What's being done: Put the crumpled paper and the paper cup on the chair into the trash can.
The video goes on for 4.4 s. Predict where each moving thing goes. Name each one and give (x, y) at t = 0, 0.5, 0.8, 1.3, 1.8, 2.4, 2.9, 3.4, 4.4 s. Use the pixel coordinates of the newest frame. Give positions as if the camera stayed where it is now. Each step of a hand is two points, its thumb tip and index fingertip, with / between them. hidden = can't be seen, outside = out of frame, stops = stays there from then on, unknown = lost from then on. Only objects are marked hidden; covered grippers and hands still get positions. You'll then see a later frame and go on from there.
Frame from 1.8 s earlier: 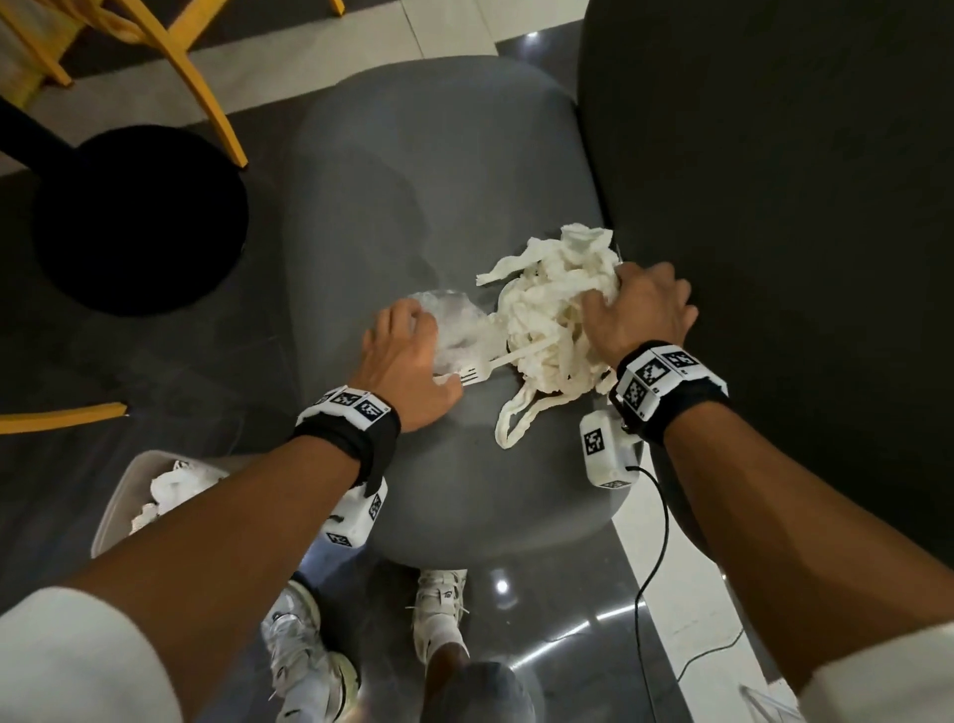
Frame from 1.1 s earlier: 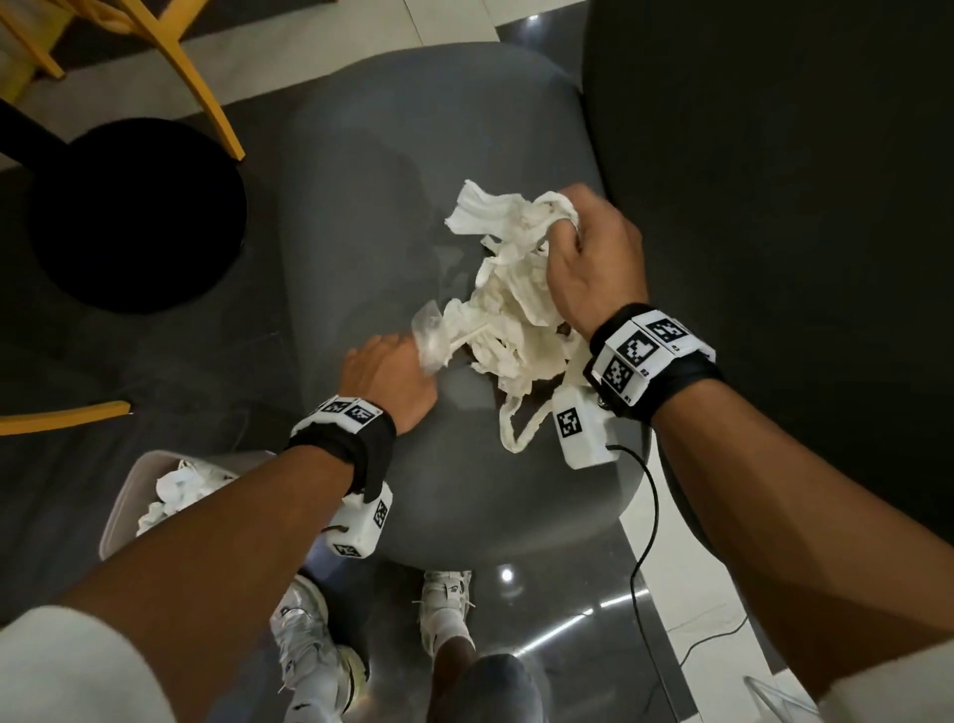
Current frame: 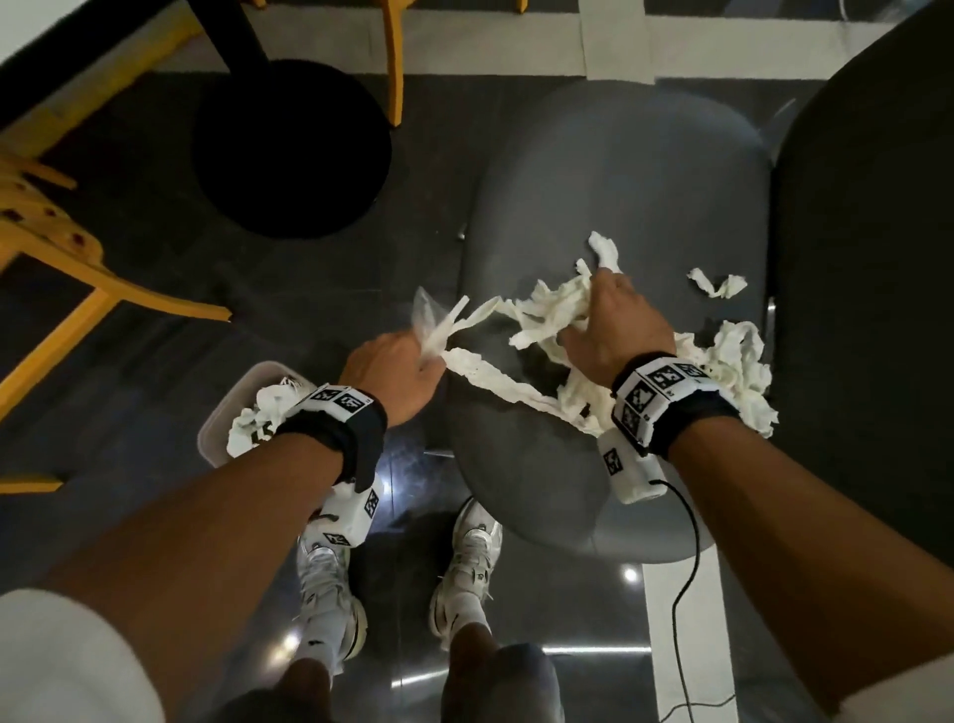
clear plastic cup with fork: (431, 325) (266, 330) (250, 357) (343, 355) (403, 455) (273, 454) (279, 478) (180, 402) hidden
large wad of crumpled white paper: (549, 316) (434, 373) (461, 380) (438, 359) (417, 354) (289, 385) (292, 398) (230, 404) (296, 429)
left hand: (436, 358)/(419, 371) (296, 343)/(293, 379) (275, 368)/(287, 393) (376, 388)/(380, 383) (442, 405)/(441, 373) (271, 380)/(281, 373) (284, 404)/(290, 399) (234, 415)/(243, 395) (254, 415)/(245, 389)
right hand: (570, 325)/(589, 296) (449, 398)/(458, 362) (471, 387)/(484, 377) (445, 365)/(455, 357) (412, 355)/(412, 367) (428, 381)/(437, 378) (385, 363)/(410, 372) (222, 404)/(217, 392) (389, 392)/(404, 382)

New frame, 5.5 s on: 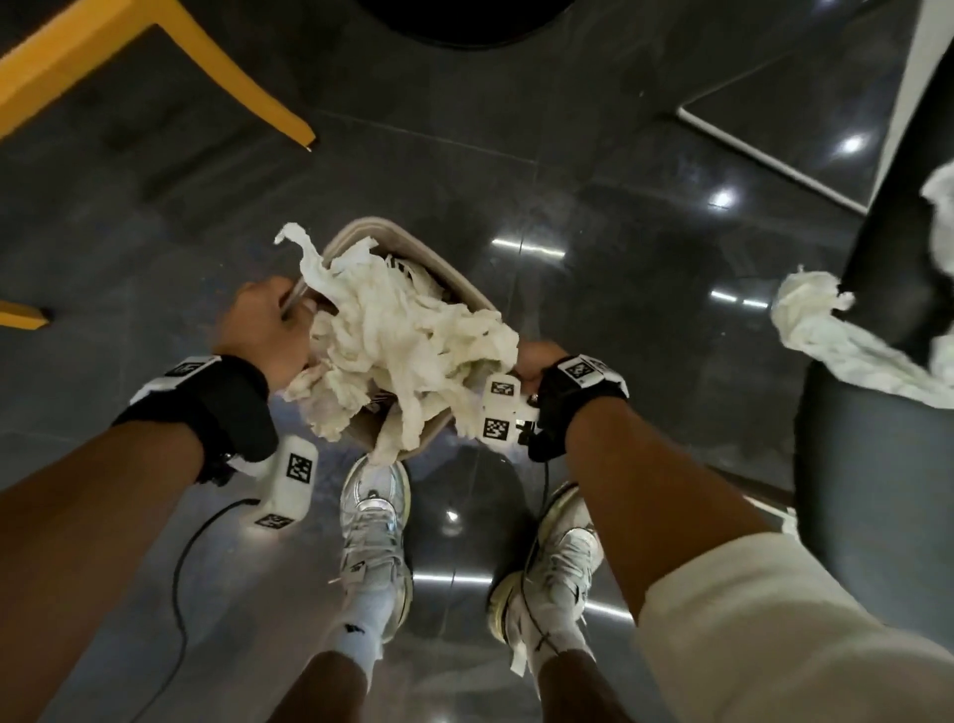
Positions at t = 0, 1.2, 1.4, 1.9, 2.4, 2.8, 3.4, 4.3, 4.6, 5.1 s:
large wad of crumpled white paper: (400, 343) (431, 307) (432, 299) (435, 315) (435, 315) (435, 315) (435, 315) hidden hidden hidden
crumpled white paper strips: (879, 343) (879, 343) (879, 343) (879, 343) outside outside outside (461, 248) (425, 286) (445, 283)
small beige trash can: (400, 331) (439, 318) (452, 313) (432, 327) stops
left hand: (308, 298)/(310, 310) (328, 356)/(346, 336) (351, 333)/(342, 288) outside outside outside outside (467, 257)/(470, 242) (406, 322)/(403, 327) (437, 333)/(416, 272)
right hand: (496, 349)/(491, 367) (407, 351)/(430, 339) (409, 321)/(441, 285) outside outside outside outside (484, 297)/(467, 292) (428, 361)/(430, 325) (432, 369)/(443, 320)

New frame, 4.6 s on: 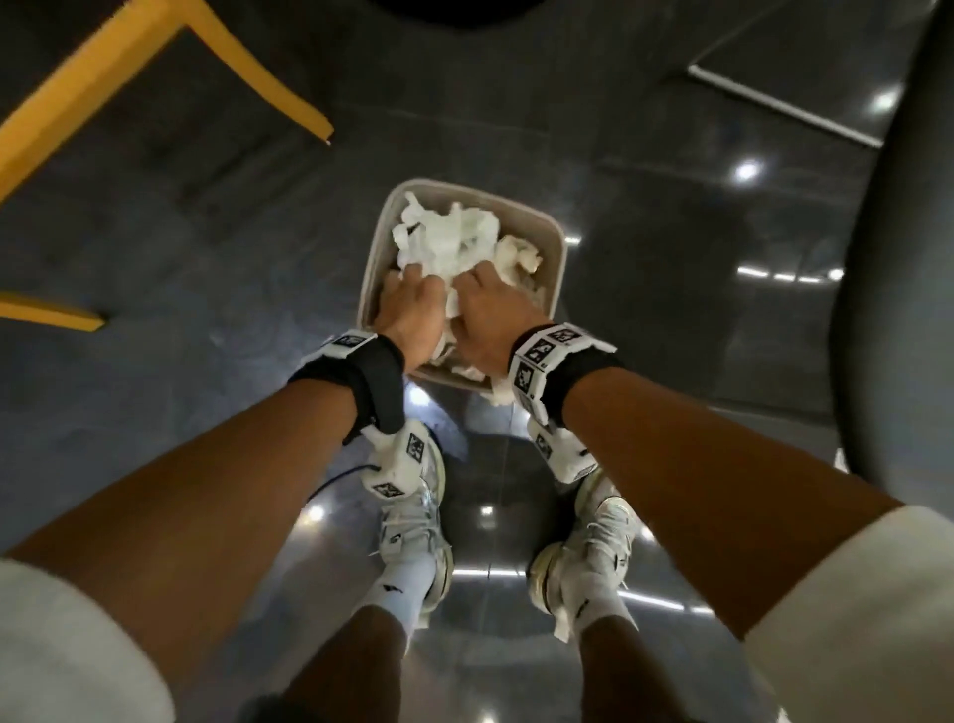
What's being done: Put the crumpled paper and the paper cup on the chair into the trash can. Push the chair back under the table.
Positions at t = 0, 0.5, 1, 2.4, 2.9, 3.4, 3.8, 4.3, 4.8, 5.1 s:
crumpled white paper strips: (452, 250) (472, 248) (471, 290) stops
left hand: (436, 286)/(432, 295) (466, 294)/(442, 237) (388, 309)/(363, 274) unknown
right hand: (459, 322)/(459, 289) (464, 328)/(472, 282) (540, 344)/(559, 321) unknown

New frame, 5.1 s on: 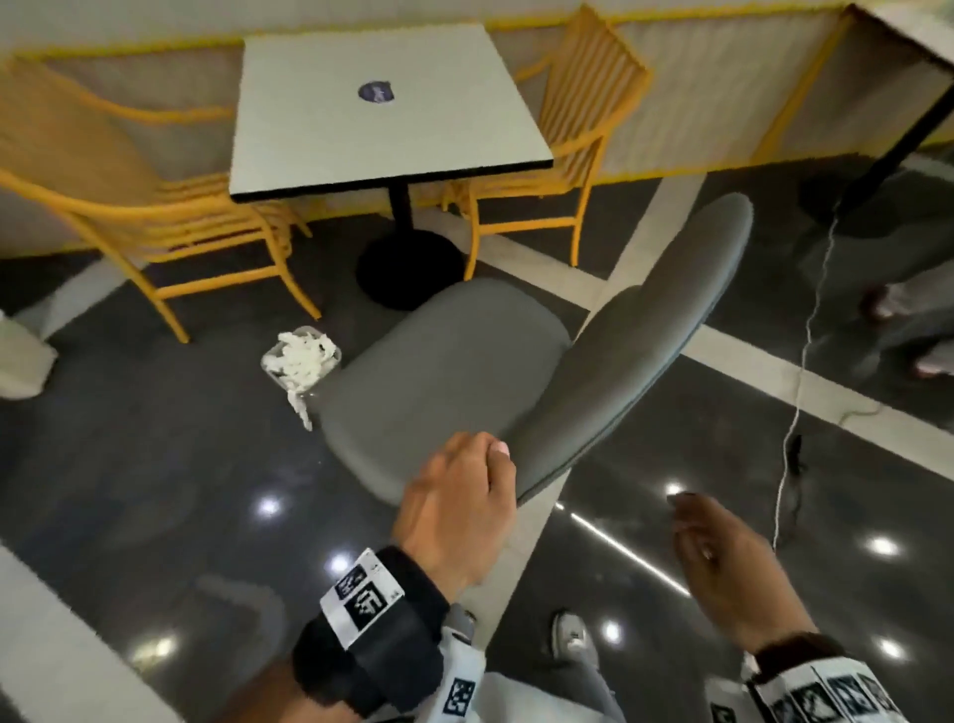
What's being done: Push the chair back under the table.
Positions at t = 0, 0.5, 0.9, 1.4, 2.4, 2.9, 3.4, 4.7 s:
gray padded chair: (537, 380) (530, 376) (525, 379) (510, 393) (483, 453) (488, 442) (470, 383) (416, 268)
left hand: (498, 443)/(505, 471) (581, 394)/(568, 439) (562, 387)/(560, 434) (546, 406)/(534, 453) (350, 542)/(333, 577) (338, 479)/(327, 498) (339, 344)/(334, 367) (295, 145)/(288, 173)
right hand: (674, 546)/(664, 524) (731, 322)/(717, 291) (686, 250)/(700, 276) (695, 275)/(706, 304) (650, 445)/(675, 473) (645, 395)/(656, 423) (601, 281)/(610, 309) (491, 121)/(504, 144)

